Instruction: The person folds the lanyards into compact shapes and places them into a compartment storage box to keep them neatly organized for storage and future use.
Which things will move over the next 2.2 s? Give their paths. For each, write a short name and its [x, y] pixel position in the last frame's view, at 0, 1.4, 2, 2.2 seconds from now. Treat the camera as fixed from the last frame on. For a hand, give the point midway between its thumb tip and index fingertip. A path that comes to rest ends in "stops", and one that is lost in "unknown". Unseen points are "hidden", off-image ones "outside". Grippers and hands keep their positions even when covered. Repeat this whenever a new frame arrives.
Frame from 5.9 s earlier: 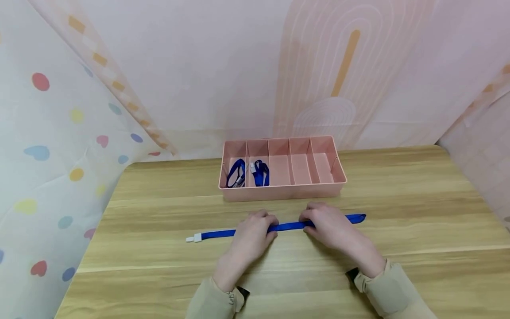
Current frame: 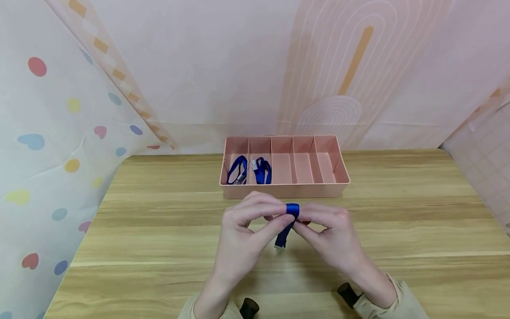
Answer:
blue lanyard with white clip: [292, 213] [279, 219] [279, 217] hidden
left hand: [280, 213] [270, 201] [264, 196] unknown
right hand: [277, 219] [267, 226] [269, 227] unknown

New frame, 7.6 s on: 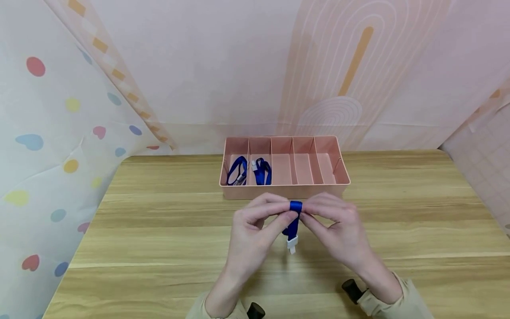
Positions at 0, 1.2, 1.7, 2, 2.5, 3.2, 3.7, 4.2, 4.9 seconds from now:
blue lanyard with white clip: [294, 221] [297, 226] [291, 221] [289, 221] [288, 220] [301, 209] stops
right hand: [285, 210] [283, 211] [279, 218] [278, 221] [277, 222] [289, 208] [291, 209] [293, 203] [292, 203]

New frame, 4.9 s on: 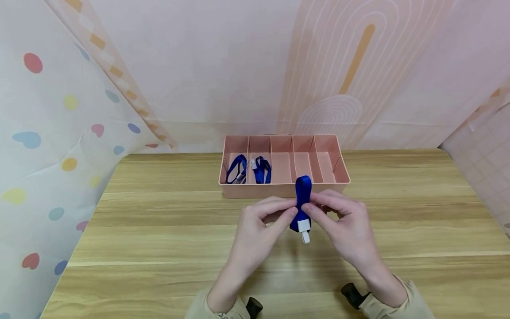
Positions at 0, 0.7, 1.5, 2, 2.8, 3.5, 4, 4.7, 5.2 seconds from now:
blue lanyard with white clip: [301, 206] [303, 206] [305, 213] [306, 209] [306, 212] [303, 215] [299, 217] [295, 206] [294, 204]
left hand: [287, 206] [290, 206] [290, 208] [293, 208] [290, 211] [286, 208] [282, 204] [279, 198] [279, 195]

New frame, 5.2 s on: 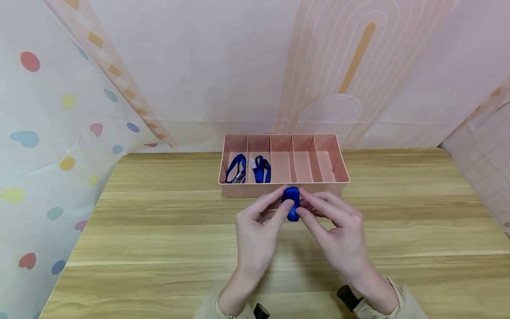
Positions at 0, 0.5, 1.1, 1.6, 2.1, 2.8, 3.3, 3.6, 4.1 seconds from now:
right hand: [285, 200] [284, 200] [284, 201] [283, 202] [282, 202] [282, 202] [305, 181] [333, 167] unknown

